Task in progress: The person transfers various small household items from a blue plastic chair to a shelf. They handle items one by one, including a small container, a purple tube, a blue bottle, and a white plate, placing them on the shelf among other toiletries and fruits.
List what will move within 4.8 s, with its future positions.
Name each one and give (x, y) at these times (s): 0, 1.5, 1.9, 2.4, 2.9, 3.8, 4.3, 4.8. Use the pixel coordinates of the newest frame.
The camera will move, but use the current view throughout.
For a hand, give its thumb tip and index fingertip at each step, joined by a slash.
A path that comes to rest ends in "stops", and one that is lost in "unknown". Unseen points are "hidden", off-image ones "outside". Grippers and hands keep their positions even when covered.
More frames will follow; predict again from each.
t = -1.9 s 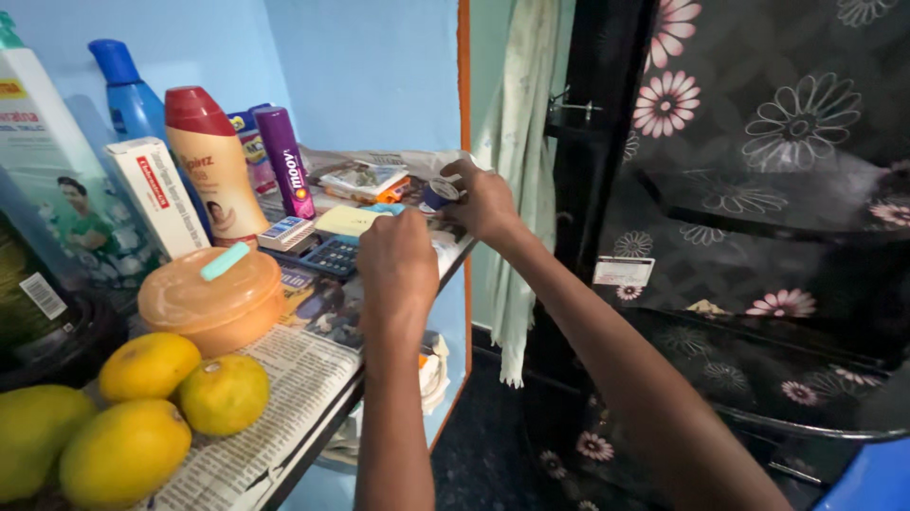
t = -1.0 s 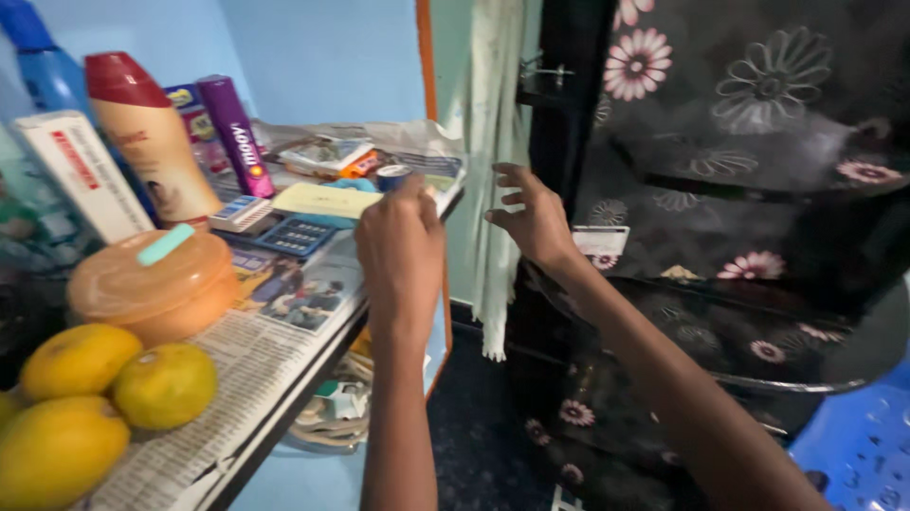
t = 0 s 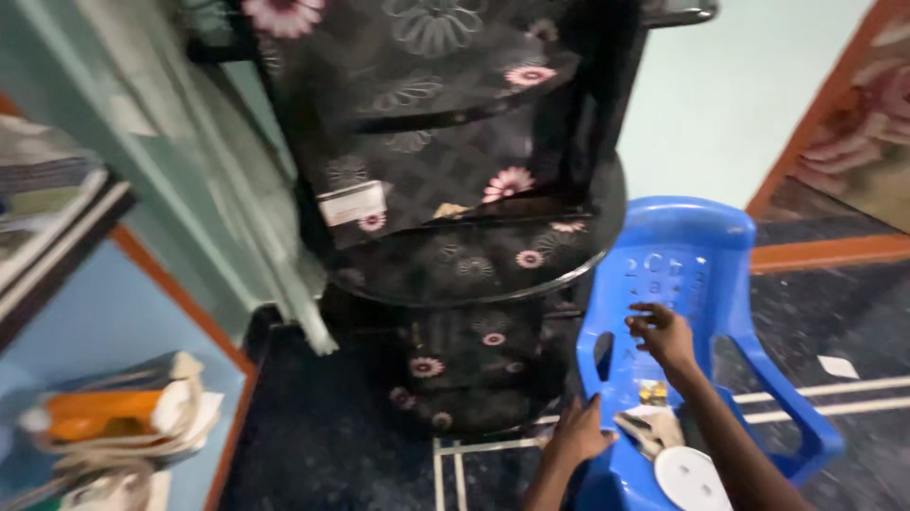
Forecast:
small blue toothpaste tube: hidden (764, 458) (735, 439) (722, 395) (653, 312) (171, 325) outside outside
left hand: (614, 437)/(592, 392) (622, 384)/(622, 383) (660, 432)/(661, 418) (689, 384)/(690, 373) (609, 310)/(608, 299) (187, 300)/(196, 263) outside outside
right hand: (628, 322)/(631, 310) (750, 475)/(776, 473) (730, 458)/(726, 464) (739, 411)/(730, 416) (682, 308)/(672, 315) (362, 251)/(348, 258) (234, 246)/(226, 258) (170, 261)/(171, 271)

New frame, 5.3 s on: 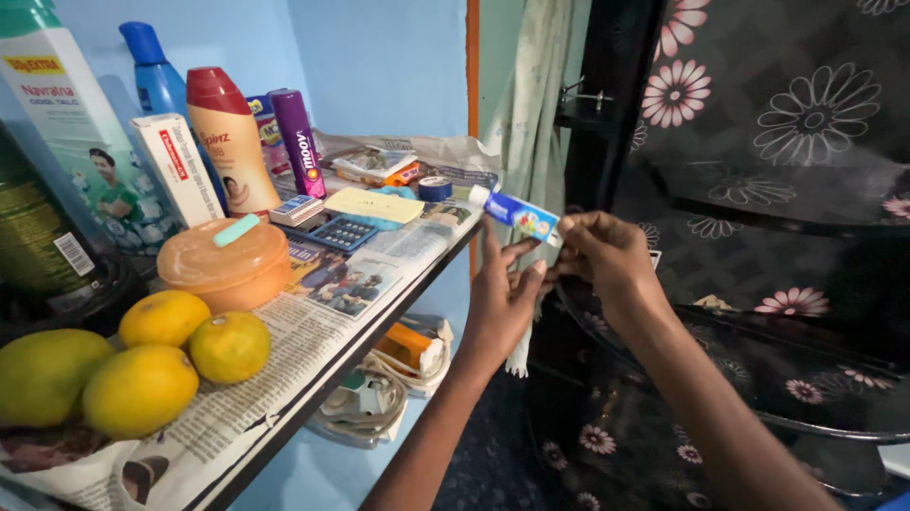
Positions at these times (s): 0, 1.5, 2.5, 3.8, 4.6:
small blue toothpaste tube: (518, 214) (468, 176) (448, 180) stops
left hand: (541, 263)/(484, 209) (460, 243)/(443, 220) (459, 251)/(442, 218) outside outside
right hand: (566, 223)/(562, 232) (493, 185)/(493, 185) (522, 212)/(527, 196) (818, 467)/(810, 457) outside

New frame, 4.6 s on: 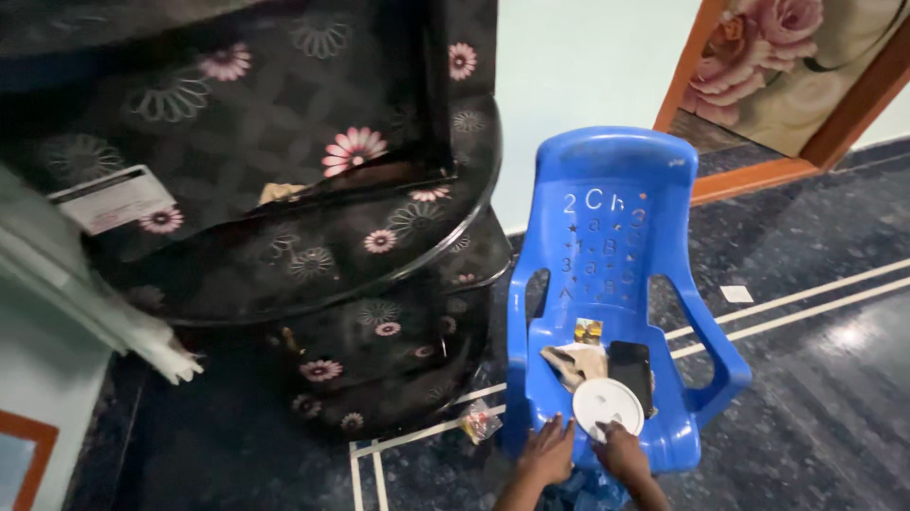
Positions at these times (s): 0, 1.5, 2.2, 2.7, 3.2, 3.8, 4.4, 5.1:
round white plastic lid: (607, 409) (565, 325) outside outside outside hidden outside outside
left hand: (570, 463)/(570, 418) (578, 376)/(563, 317) outside/(29, 278) outside unknown
right hand: (589, 440)/(591, 415) (600, 331)/(582, 324) (41, 418)/outside outside outside unknown

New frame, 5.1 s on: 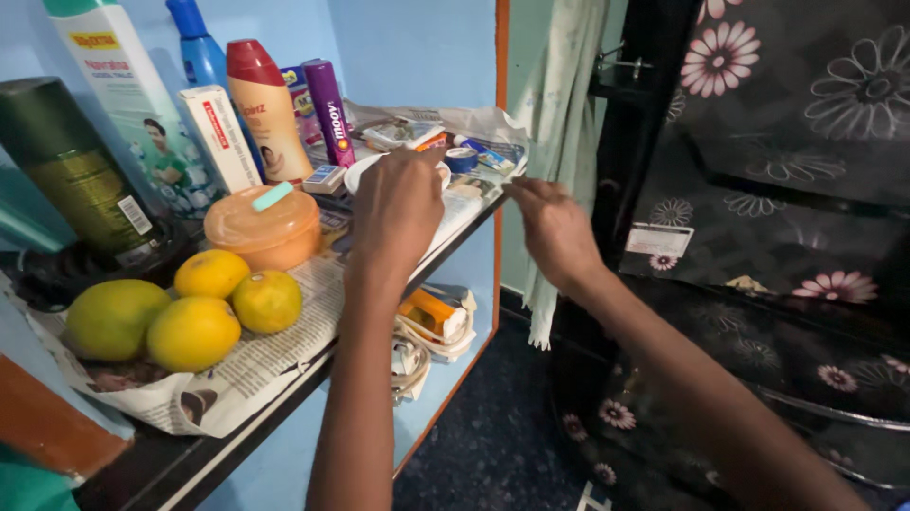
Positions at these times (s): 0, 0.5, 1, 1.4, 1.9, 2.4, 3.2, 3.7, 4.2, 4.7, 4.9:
left hand: (431, 178)/(441, 166) (631, 339)/(634, 313) outside/(798, 494) outside outside outside outside outside outside outside outside
right hand: (533, 209)/(507, 185) (654, 305)/(652, 289) (845, 506)/(833, 487) outside outside outside outside outside outside outside outside

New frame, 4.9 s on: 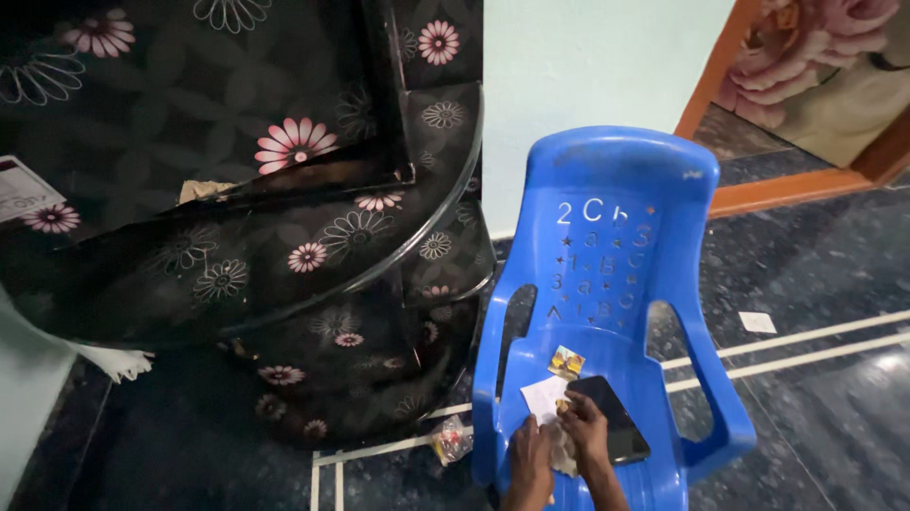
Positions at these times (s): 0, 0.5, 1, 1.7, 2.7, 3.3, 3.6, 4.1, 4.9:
small yellow trinket: (563, 405) (545, 380) (238, 364) hidden hidden hidden hidden hidden hidden
left hand: (544, 448)/(547, 421) (528, 479)/(526, 419) (193, 416)/(177, 367) unknown
right hand: (558, 407)/(562, 392) (557, 388)/(548, 376) (295, 344)/(284, 319) unknown

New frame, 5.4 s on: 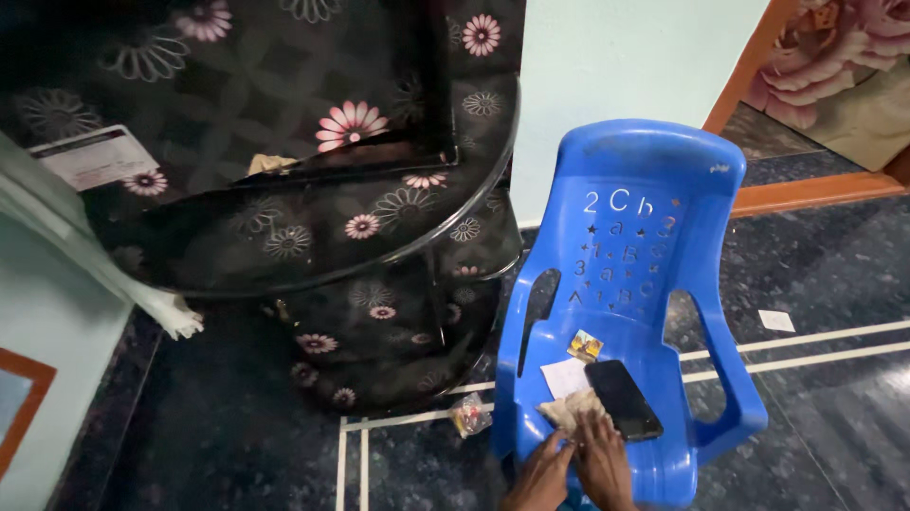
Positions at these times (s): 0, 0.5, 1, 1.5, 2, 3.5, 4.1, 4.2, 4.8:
yellow and brown sachet: (584, 346) (584, 346) (595, 354) (594, 353) (539, 372) outside outside outside outside
left hand: (560, 470)/(573, 442) (585, 364)/(585, 341) (589, 350)/(581, 342) (598, 350)/(588, 352) (524, 357)/(522, 372) unknown
right hand: (576, 440)/(583, 406) (576, 431)/(584, 406) (584, 432)/(589, 409) (584, 431)/(589, 407) (574, 414)/(584, 390) outside outside outside outside

